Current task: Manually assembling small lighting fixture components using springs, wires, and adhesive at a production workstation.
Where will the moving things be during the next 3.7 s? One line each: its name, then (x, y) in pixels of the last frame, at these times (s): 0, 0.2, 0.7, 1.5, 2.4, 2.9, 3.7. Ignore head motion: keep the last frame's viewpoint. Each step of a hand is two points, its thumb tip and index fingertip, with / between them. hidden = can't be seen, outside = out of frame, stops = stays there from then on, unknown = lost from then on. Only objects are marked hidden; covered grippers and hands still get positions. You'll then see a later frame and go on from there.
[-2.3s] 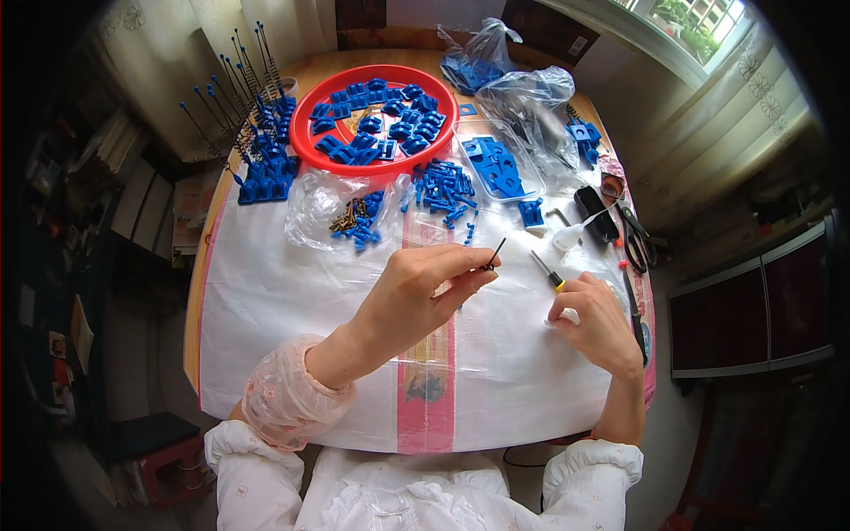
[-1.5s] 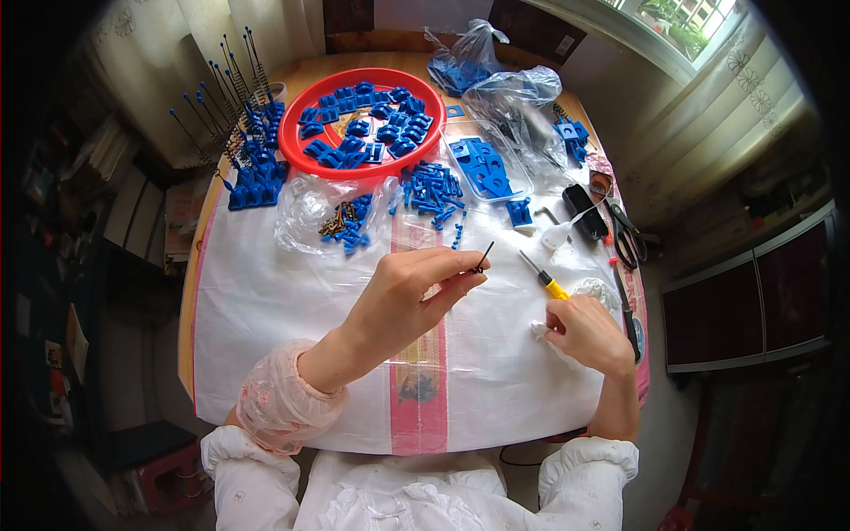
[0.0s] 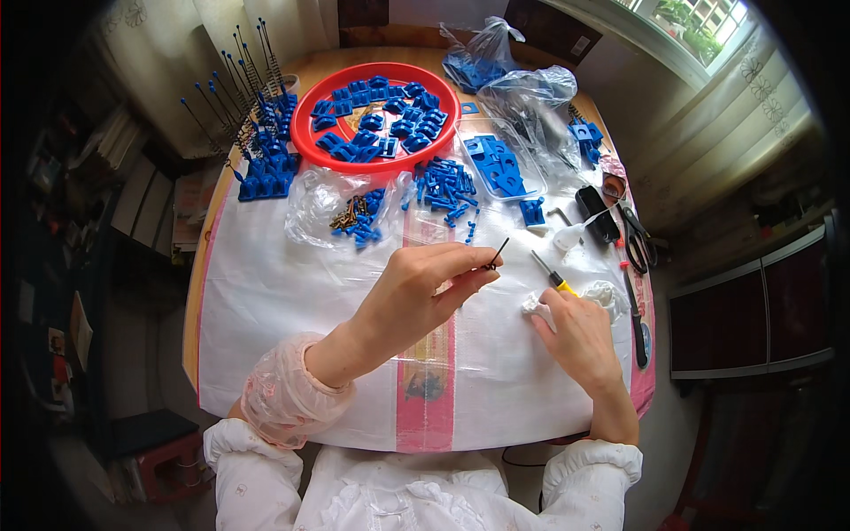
black coiled spring wire with blue tip: (491, 265) (492, 264) (492, 263) (450, 227) (474, 263) (491, 281) (493, 288)
crumpled white tissue: (534, 305) (569, 326) stops
left hand: (488, 279)/(495, 261) (488, 280)/(497, 260) (487, 276)/(494, 257) (425, 195)/(428, 197) (474, 251)/(465, 239) (498, 296)/(491, 279) (496, 303)/(489, 285)
right hand: (543, 320)/(552, 310) (541, 312)/(553, 303) (528, 301)/(536, 299) (513, 296)/(516, 289) (502, 307)/(503, 302) (477, 322)/(478, 315) (477, 323)/(477, 315)

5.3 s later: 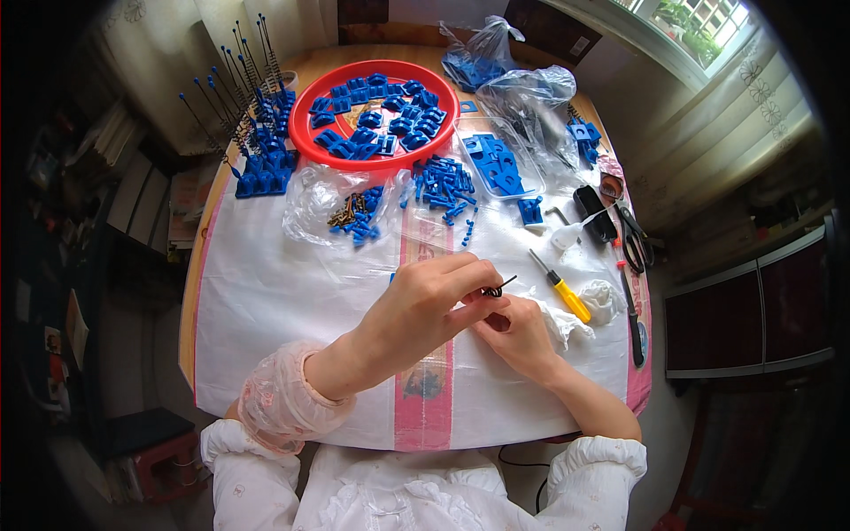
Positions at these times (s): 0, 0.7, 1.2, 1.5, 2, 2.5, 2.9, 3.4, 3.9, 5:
black coiled spring wire with blue tip: (494, 291) (493, 288) (493, 288) (493, 288) (474, 276) (453, 233) (490, 302) (486, 308) (485, 311) (490, 303)

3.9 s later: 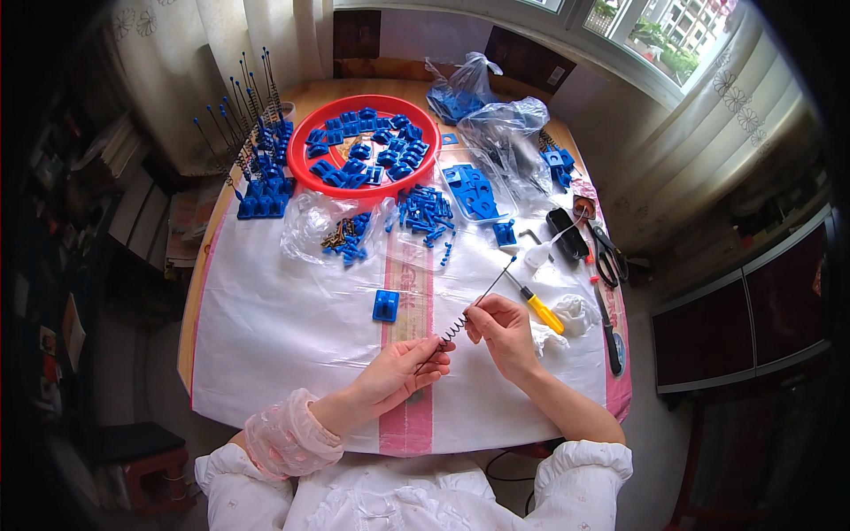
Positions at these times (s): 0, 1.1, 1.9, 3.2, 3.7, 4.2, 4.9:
black coiled spring wire with blue tip: (461, 323) (467, 316) (481, 303) (492, 306) (490, 317) (468, 328) (475, 327)
small blue conical connector: hidden hidden hidden (417, 332) (419, 333) (426, 337) (435, 326)
left hand: (431, 337)/(451, 349) (338, 252)/(334, 246) (371, 284)/(369, 276) (409, 333)/(419, 328) (411, 336)/(418, 329) (415, 340)/(422, 331) (422, 349)/(425, 334)
right hand: (471, 311)/(470, 316) (487, 298)/(481, 301) (506, 292)/(499, 291) (514, 297)/(510, 294) (507, 310)/(505, 305) (481, 328)/(483, 309) (466, 336)/(463, 320)

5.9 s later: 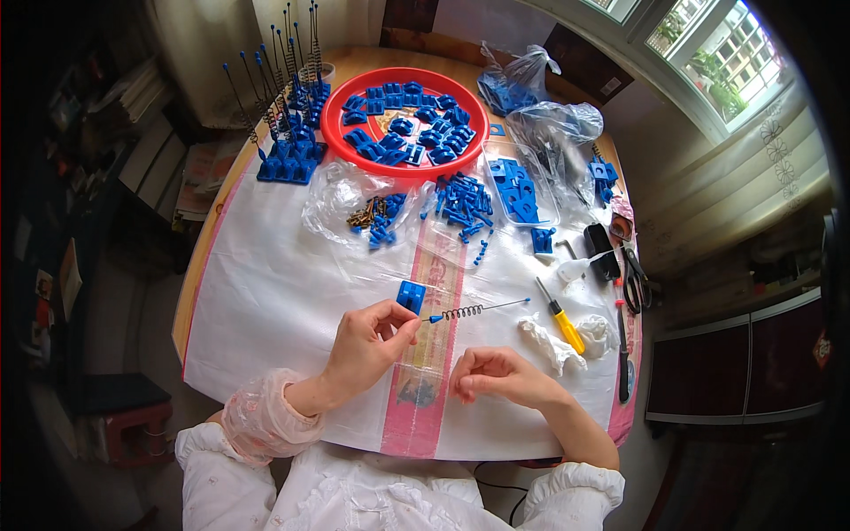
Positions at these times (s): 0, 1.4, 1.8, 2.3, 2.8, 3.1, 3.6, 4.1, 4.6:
white glue bottle with long nozzle: (572, 269) (589, 273) (551, 296) (547, 295) (559, 291) (551, 299) (541, 302) stops
left hand: (416, 323)/(415, 327) (399, 313)/(405, 276) (408, 305)/(407, 270) stops
right hand: (465, 381)/(462, 386) (579, 273)/(585, 264) (554, 294)/(559, 278) (555, 291)/(549, 282) (568, 293)/(558, 285) (557, 299)/(548, 296) (542, 301)/(537, 298) stops

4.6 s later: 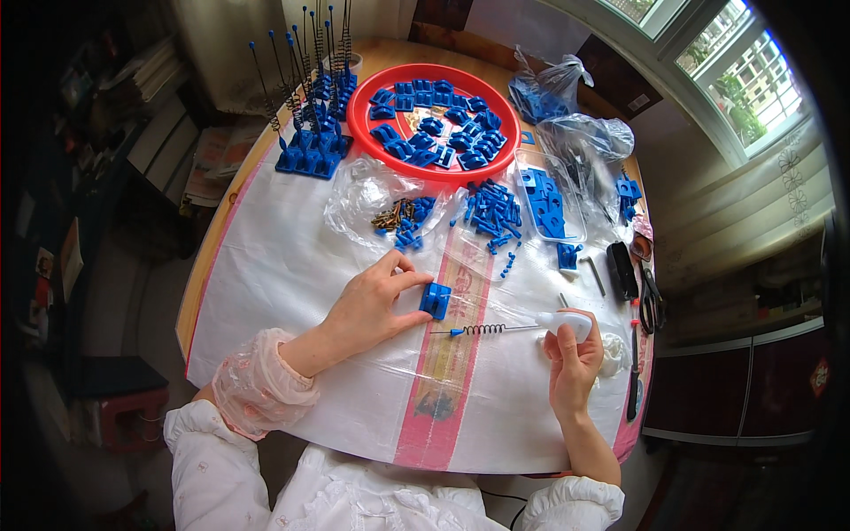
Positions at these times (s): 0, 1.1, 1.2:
right hand: (563, 325)/(563, 315) (553, 343)/(564, 326) (552, 343)/(564, 327)

